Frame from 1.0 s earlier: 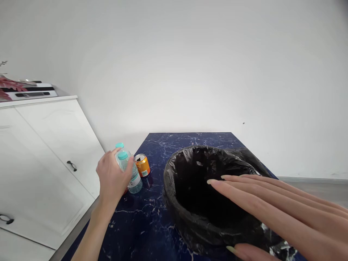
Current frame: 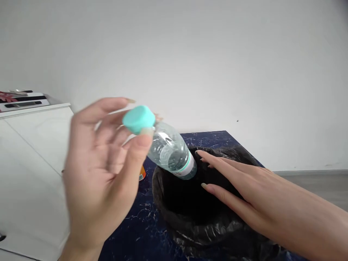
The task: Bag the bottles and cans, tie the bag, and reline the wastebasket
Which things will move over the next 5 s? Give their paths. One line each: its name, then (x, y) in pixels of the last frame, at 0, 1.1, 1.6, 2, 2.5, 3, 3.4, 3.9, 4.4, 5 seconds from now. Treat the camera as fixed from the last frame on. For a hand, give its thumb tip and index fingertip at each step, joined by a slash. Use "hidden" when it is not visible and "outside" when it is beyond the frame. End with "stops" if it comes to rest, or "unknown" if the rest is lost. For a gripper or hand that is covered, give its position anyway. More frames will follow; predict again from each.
clear water bottle with teal cap: hidden (194, 173) (186, 179) (205, 201) stops
clear water bottle with teal cap: (124, 168) (124, 168) (124, 168) (124, 168) (124, 168) (124, 168) (122, 170) (120, 155) (174, 145) (198, 177)
right hand: (211, 192)/(195, 157) (200, 142)/(190, 156) (197, 146)/(185, 148) (200, 142)/(194, 153) (196, 145)/(194, 159) (193, 147)/(190, 147) (193, 147)/(190, 147) (193, 146)/(189, 147) (200, 140)/(190, 144) (209, 132)/(193, 134)

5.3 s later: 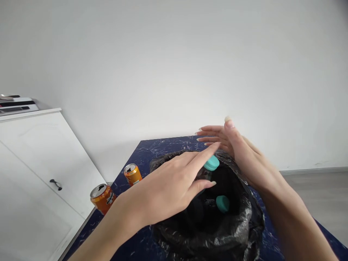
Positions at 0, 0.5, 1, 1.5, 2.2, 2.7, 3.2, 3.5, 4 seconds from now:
clear water bottle with teal cap: (202, 176) (195, 183) (194, 186) (195, 181) stops
orange soda can: (133, 175) (133, 175) (133, 175) (133, 175) (133, 175) (135, 177) (122, 145) hidden (199, 195)
left hand: (214, 184)/(223, 146) (188, 169)/(192, 156) (177, 171)/(180, 157) (177, 172)/(180, 159) (132, 167)/(127, 161) (137, 172)/(137, 166) (127, 145)/(114, 134) (155, 159)/(133, 120) (215, 220)/(215, 173)
right hand: (225, 120)/(200, 132) (192, 166)/(190, 152) (192, 185)/(188, 163) (194, 171)/(193, 164) (189, 159)/(188, 160) (196, 144)/(188, 144) (200, 142)/(192, 141) (211, 133)/(203, 127) (223, 128)/(212, 118)

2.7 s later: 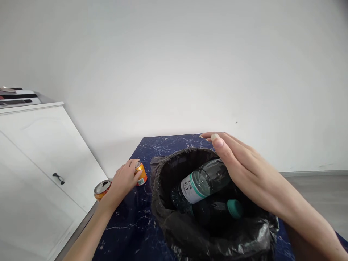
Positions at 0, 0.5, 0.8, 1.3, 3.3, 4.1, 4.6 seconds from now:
orange soda can: (140, 174) (131, 140) hidden (216, 197) (206, 220) stops
orange soda can: (103, 191) (103, 191) (103, 191) (103, 191) (112, 166) (189, 188) (183, 191)
left hand: (141, 169)/(140, 163) (133, 141)/(119, 128) (172, 156)/(148, 109) (236, 226)/(232, 173) (125, 174)/(84, 150) (214, 210)/(207, 145) (154, 151)/(154, 151)
right hand: (212, 140)/(199, 141) (218, 138)/(205, 138) (234, 128)/(217, 122) (250, 122)/(229, 113) (214, 151)/(205, 141) (234, 146)/(226, 114) (231, 137)/(220, 126)

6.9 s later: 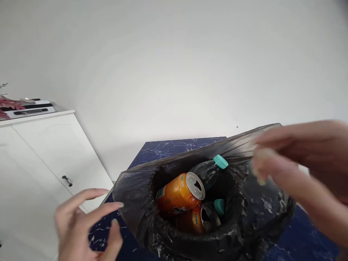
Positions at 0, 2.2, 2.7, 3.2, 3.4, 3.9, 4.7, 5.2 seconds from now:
orange soda can: (179, 195) (179, 195) (179, 195) (179, 195) (179, 195) (179, 195) (163, 182) (146, 204)
black plastic trash bag: (204, 203) (213, 189) (210, 185) (209, 184) (209, 184) (204, 186) (183, 176) (172, 199)

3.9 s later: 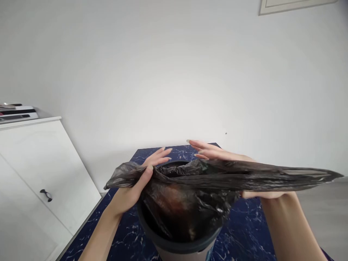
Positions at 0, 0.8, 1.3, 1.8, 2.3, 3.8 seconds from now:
orange soda can: (169, 198) (151, 192) (132, 216) (146, 230) (144, 228) (139, 243)
black plastic trash bag: (191, 195) (172, 186) (160, 210) (166, 218) (162, 215) (153, 217)
left hand: (151, 167)/(170, 161) (127, 139)/(140, 141) (139, 159)/(136, 188) (160, 197)/(159, 208) (151, 187)/(155, 199) (156, 215)/(161, 173)
right hand: (251, 206)/(200, 154) (260, 161)/(243, 154) (206, 153)/(222, 168) (169, 152)/(169, 171) (170, 149)/(168, 159) (134, 170)/(125, 189)

